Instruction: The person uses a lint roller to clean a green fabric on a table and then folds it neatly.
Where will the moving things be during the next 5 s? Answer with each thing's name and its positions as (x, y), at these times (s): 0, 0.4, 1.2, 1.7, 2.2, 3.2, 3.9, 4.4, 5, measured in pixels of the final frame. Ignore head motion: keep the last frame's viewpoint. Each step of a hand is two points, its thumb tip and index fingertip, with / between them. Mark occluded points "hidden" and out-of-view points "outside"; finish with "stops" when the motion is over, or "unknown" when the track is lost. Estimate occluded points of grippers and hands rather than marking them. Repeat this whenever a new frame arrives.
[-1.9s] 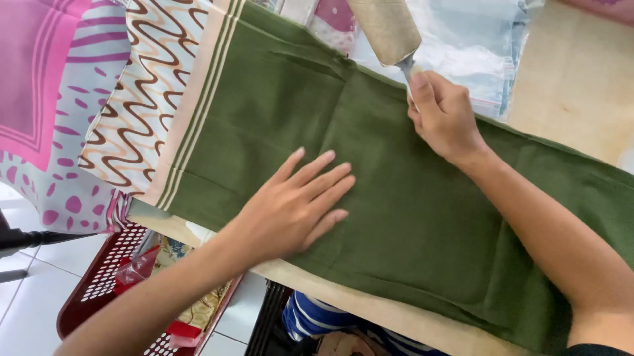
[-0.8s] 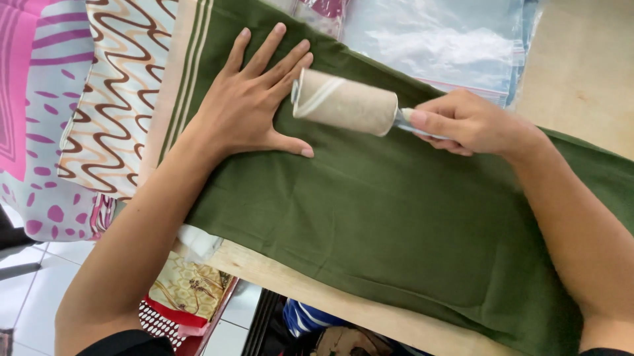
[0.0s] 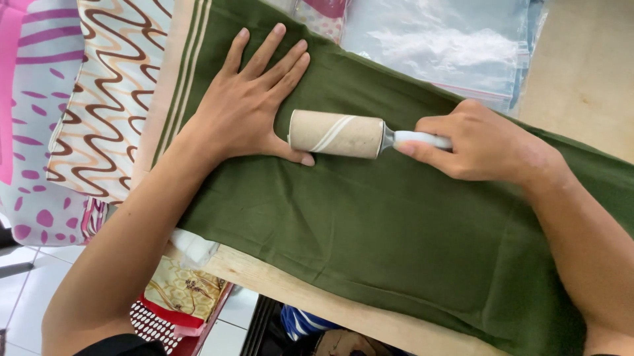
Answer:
lint roller with white handle: (357, 136) (391, 47) (377, 54) (378, 52) (379, 50) (355, 104) (351, 106) (343, 112) (356, 130)
left hand: (312, 167)/(308, 54) (314, 166)/(308, 53) (319, 108)/(307, 53) (319, 111)/(302, 52) (297, 85)/(321, 54) (282, 80)/(271, 23) (282, 79)/(274, 25) (282, 82)/(265, 19) (282, 83)/(267, 20)
right hand: (404, 148)/(440, 156) (430, 87)/(464, 108) (420, 85)/(435, 122) (420, 84)/(439, 121) (420, 82)/(436, 119) (402, 125)/(441, 132) (397, 127)/(435, 133) (390, 136)/(432, 140) (405, 140)/(448, 149)

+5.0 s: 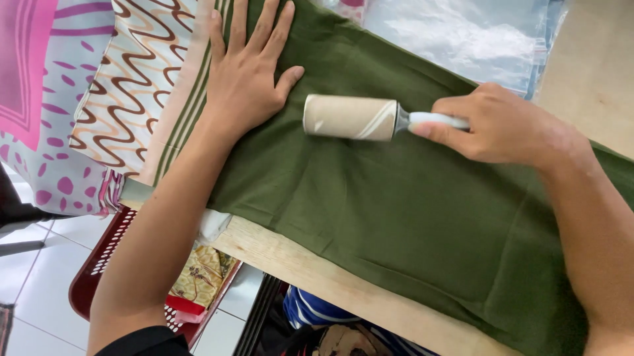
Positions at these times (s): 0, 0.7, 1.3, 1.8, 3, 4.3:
lint roller with white handle: (371, 119) (385, 79) (386, 72) (396, 55) (343, 146) (414, 18)
left hand: (300, 69)/(290, 5) (323, 131)/(319, 45) (322, 136)/(316, 46) (324, 137)/(315, 45) (288, 65)/(307, 41) (326, 121)/(303, 26)
right hand: (419, 130)/(462, 141) (437, 98)/(486, 115) (434, 101)/(486, 110) (440, 88)/(486, 107) (381, 187)/(415, 191) (442, 57)/(491, 64)

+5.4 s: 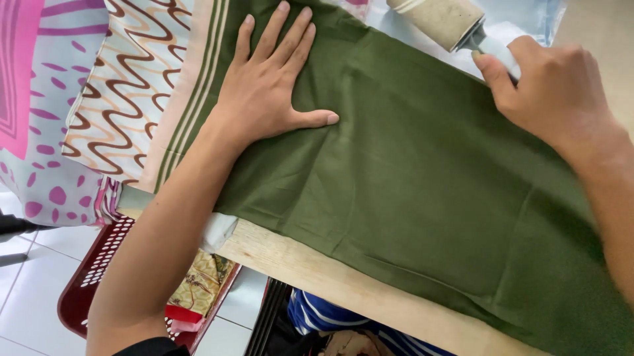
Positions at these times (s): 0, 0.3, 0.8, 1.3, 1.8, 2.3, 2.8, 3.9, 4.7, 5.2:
lint roller with white handle: (452, 22) (417, 84) (407, 73) (396, 74) (437, 27) (439, 25) (357, 141) (351, 158) (420, 7) (345, 92)
left hand: (336, 119)/(311, 23) (335, 116)/(311, 21) (333, 117)/(309, 22) (302, 57)/(312, 24) (303, 70)/(312, 26) (304, 71)/(313, 27) (301, 58)/(314, 26) (285, 30)/outside (313, 182)/(275, 115) (253, 148)/(194, 78)
right hand: (485, 62)/(527, 70) (463, 117)/(499, 116) (450, 107)/(492, 115) (441, 120)/(472, 132) (465, 76)/(504, 82) (467, 72)/(507, 85) (389, 186)/(423, 192) (399, 200)/(433, 203) (445, 50)/(485, 62) (385, 121)/(420, 122)

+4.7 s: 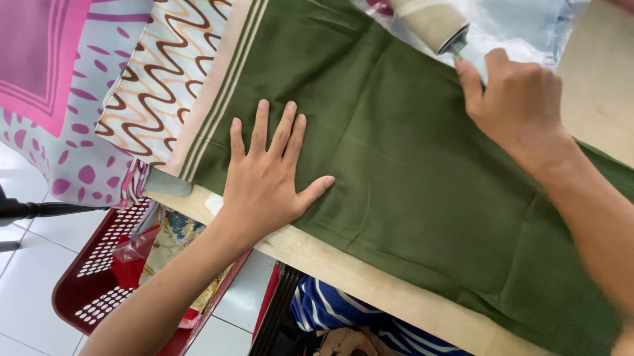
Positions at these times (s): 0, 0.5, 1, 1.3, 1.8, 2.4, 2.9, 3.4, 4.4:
lint roller with white handle: (440, 24) (365, 98) (429, 4) (350, 130) (348, 137) (352, 129) (365, 102) outside (332, 46)
left hand: (333, 180)/(302, 115) (279, 145)/(229, 75) (281, 148)/(229, 74) (283, 153)/(226, 73) stops
right hand: (461, 65)/(497, 78) (403, 127)/(435, 130) (451, 46)/(486, 63) (389, 157)/(423, 160) (391, 165)/(427, 169) (393, 157)/(430, 160) (409, 135)/(440, 140) (449, 37)/(493, 58) (370, 74)/(413, 78)

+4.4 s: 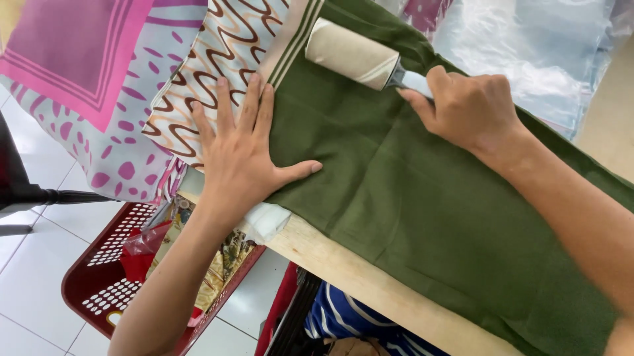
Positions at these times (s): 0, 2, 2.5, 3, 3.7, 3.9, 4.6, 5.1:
lint roller with white handle: (369, 62) (301, 193) (457, 36) (474, 26) (438, 85) (450, 53) (440, 46) (442, 53)
right hand: (405, 92)/(448, 99) (343, 218)/(382, 218) (479, 80)/(522, 95) (488, 66)/(537, 83) (479, 116)/(522, 119) (481, 93)/(527, 102) (476, 86)/(493, 79) (479, 88)/(522, 107)

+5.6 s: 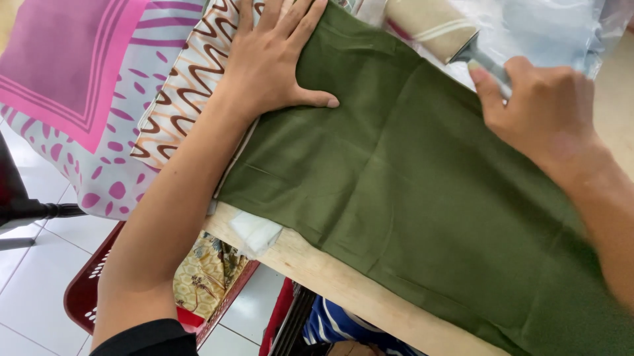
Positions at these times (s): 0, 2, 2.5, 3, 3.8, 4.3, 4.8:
lint roller with white handle: (446, 33) (299, 146) (264, 215) (285, 192) (285, 229) (323, 142) (406, 26)
right hand: (475, 74)/(518, 94) (335, 190)/(366, 193) (315, 240)/(342, 233) (328, 228)/(357, 228) (334, 253)/(370, 254) (364, 177)/(396, 180) (434, 79)/(477, 86)

